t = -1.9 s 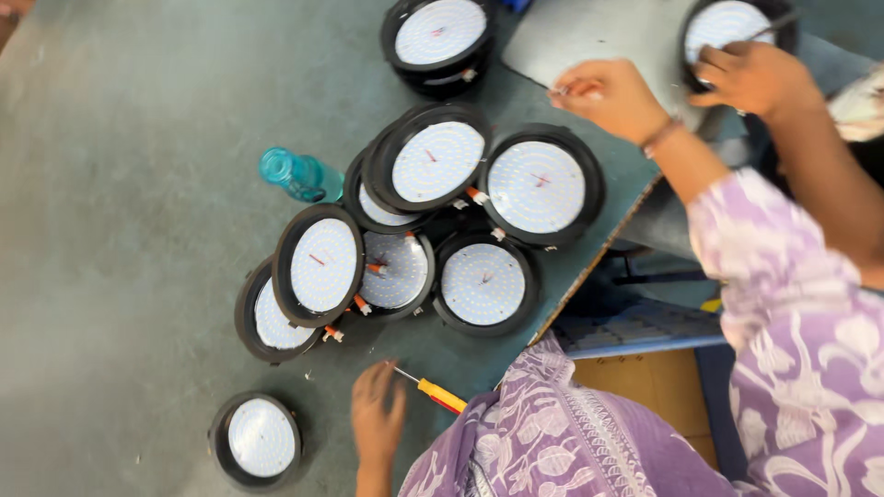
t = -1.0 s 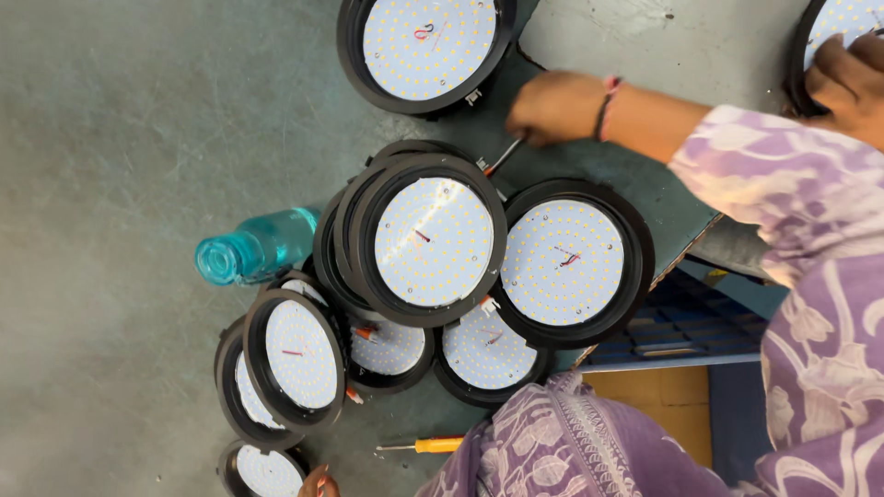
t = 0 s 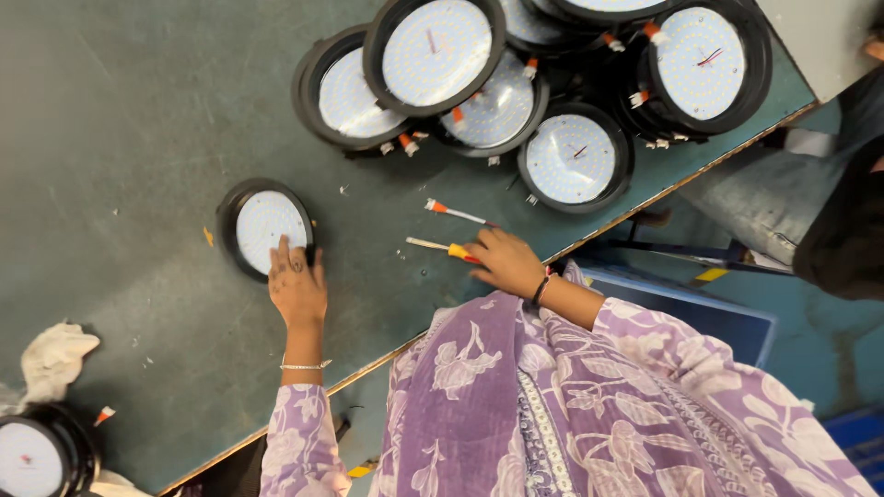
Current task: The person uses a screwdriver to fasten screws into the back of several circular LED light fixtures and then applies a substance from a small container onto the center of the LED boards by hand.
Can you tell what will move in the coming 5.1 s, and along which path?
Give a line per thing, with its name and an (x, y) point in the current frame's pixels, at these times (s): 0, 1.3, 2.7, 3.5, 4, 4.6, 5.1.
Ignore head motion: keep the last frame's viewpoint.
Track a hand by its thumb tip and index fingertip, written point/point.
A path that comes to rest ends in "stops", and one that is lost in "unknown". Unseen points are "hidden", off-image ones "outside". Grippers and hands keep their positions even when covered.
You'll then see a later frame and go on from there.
yellow-handled screwdriver: (453, 250) (444, 270) (443, 255) hidden hidden hidden (505, 228)
white wire with orange connector: (457, 213) (457, 213) (457, 213) (449, 229) (450, 228) (463, 249) (492, 237)
round black LED fixture: (268, 231) (376, 253) (346, 271) (362, 266) (368, 272) (379, 264) (404, 242)
left hand: (320, 252)/(299, 248) (384, 279)/(375, 267) (356, 287)/(349, 284) (376, 292)/(367, 295) (384, 299)/(373, 295) (392, 291)/(377, 291) (417, 284)/(395, 277)
right hand: (474, 269)/(469, 247) (458, 277)/(457, 260) (461, 257)/(460, 247) (427, 253)/(433, 251) (413, 262)/(427, 260) (416, 270)/(437, 268) (440, 253)/(459, 255)

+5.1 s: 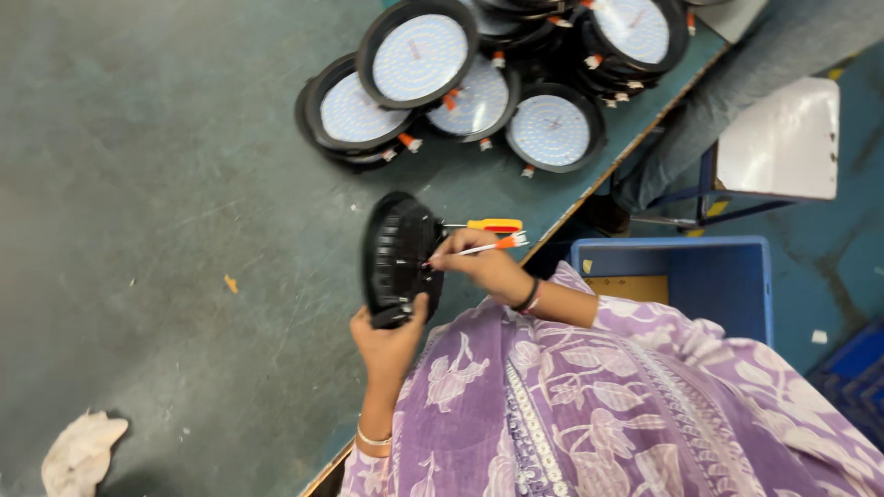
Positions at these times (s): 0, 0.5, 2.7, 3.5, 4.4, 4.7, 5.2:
white wire with orange connector: (483, 247) hidden (401, 261) stops
round black LED fixture: (405, 260) (432, 262) (388, 224) stops
small round paste container: hidden hidden hidden (719, 116) (656, 168) (603, 182) (562, 206)
round black LED fixture: (635, 25) (635, 25) (635, 25) (635, 72) (579, 154) (556, 169) (517, 194)
left hand: (422, 297)/(401, 295) (420, 320)/(429, 290) (536, 181)/(524, 159) (604, 106)/(573, 107) (526, 162)/(530, 146) (517, 182)/(504, 184) (519, 206)/(484, 199)
right hand: (439, 263)/(456, 262) (477, 255)/(438, 259) unknown

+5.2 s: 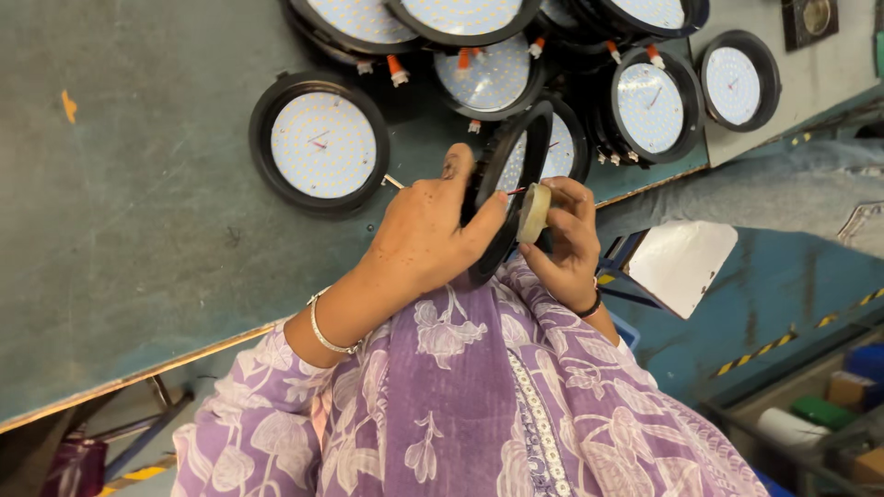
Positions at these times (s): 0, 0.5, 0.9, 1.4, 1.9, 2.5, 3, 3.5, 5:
small round paste container: (535, 213) (528, 213) (522, 212) (724, 193) (768, 142) outside (751, 48) (783, 175) (678, 150)
round black LED fixture: (508, 186) (509, 190) (512, 186) (572, 153) outside outside outside outside hidden
left hand: (498, 198)/(459, 169) (495, 204)/(459, 175) (497, 199)/(462, 175) (523, 102)/(533, 99) outside outside outside outside (621, 217)/(656, 177)
right hand: (519, 242)/(537, 215) (515, 240)/(533, 220) (516, 241)/(536, 223) (729, 217)/(750, 187) (770, 155)/(792, 125) outside outside (779, 198)/(815, 169) (700, 157)/(682, 141)

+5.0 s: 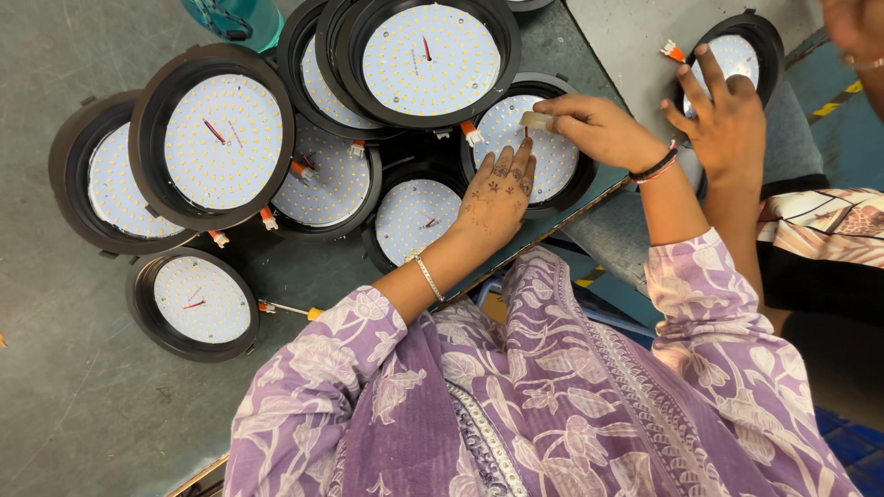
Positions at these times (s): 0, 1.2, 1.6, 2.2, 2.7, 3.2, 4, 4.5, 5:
small round paste container: (537, 121) (747, 110) (622, 133) (555, 116) (543, 111) (539, 111) (703, 58) (792, 111) (639, 154)
left hand: (513, 206)/(528, 155) (616, 27)/(620, 10) (607, 41)/(609, 27) (515, 167)/(526, 122) (521, 161)/(523, 119) (522, 161)/(520, 125) (546, 200)/(548, 189) (647, 57)/(648, 53) unknown
right hand: (559, 121)/(539, 109) (785, 121)/(749, 72) (653, 134)/(635, 108) (566, 110)/(557, 98) (551, 119)/(548, 106) (546, 117)/(543, 103) (751, 60)/(716, 33) (839, 120)/(778, 81) (702, 100)/(696, 93)

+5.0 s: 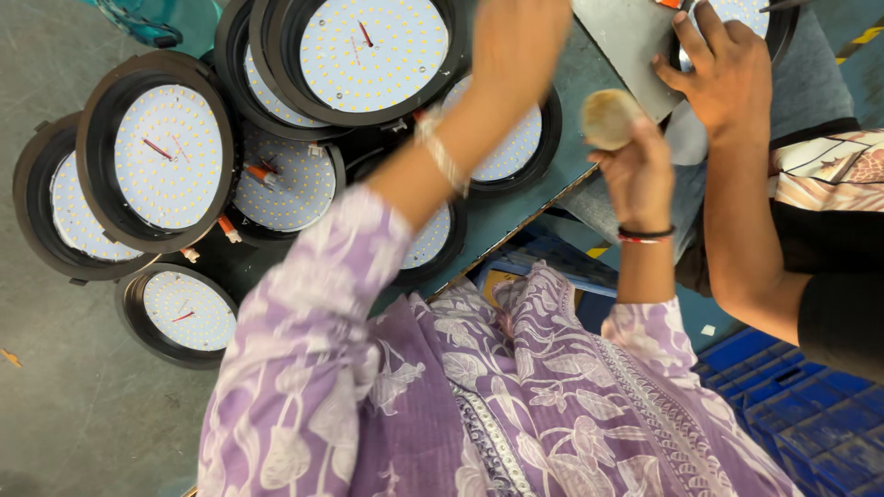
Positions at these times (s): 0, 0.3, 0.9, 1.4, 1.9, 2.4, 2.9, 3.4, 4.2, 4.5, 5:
small round paste container: (610, 119) (551, 93) (561, 86) (563, 76) (559, 74) (540, 75) (513, 66) (505, 79) (434, 184) (420, 202) (411, 206)
right hand: (678, 57)/(672, 50) (690, 44)/(678, 33) (663, 47)/(672, 17) (588, 69)/(564, 49) (584, 67)/(559, 49) (563, 70)/(547, 55) (527, 71)/(520, 58) (519, 79)/(512, 69) (454, 181)/(440, 163) (433, 207)/(422, 190) (423, 215)/(416, 200)

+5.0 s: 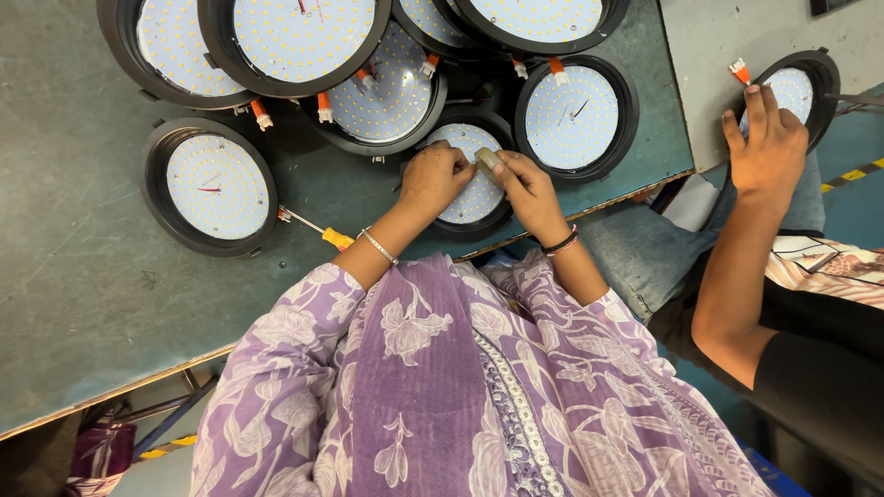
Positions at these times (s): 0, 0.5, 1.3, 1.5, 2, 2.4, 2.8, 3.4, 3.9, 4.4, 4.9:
small round paste container: (490, 162) (509, 157) (573, 145) (575, 144) (598, 146) (633, 156) (487, 179) (465, 196) (464, 195) (454, 203) (450, 205)
round black LED fixture: (463, 174) (463, 174) (490, 158) (528, 146) (542, 140) stops
round black LED fixture: (536, 7) (536, 7) (536, 7) (536, 7) outside (465, 183) (436, 209) (441, 211) stops
left hand: (472, 168)/(462, 172) (479, 169)/(474, 169) (464, 195)/(422, 141) (497, 195)/(469, 129) (515, 38)/(528, 24) (407, 239)/(431, 224) (404, 265)/(419, 260) (433, 221)/(431, 212) (437, 219)/(434, 213) stops
right hand: (499, 169)/(494, 161) (519, 160)/(513, 148) (597, 150)/(581, 128) (599, 150)/(582, 127) (627, 155)/(608, 128) (658, 168)/(637, 135) (510, 183)/(495, 166) (478, 198)/(471, 186) (480, 194)/(471, 182) (464, 205)/(459, 195) (454, 206)/(452, 199)

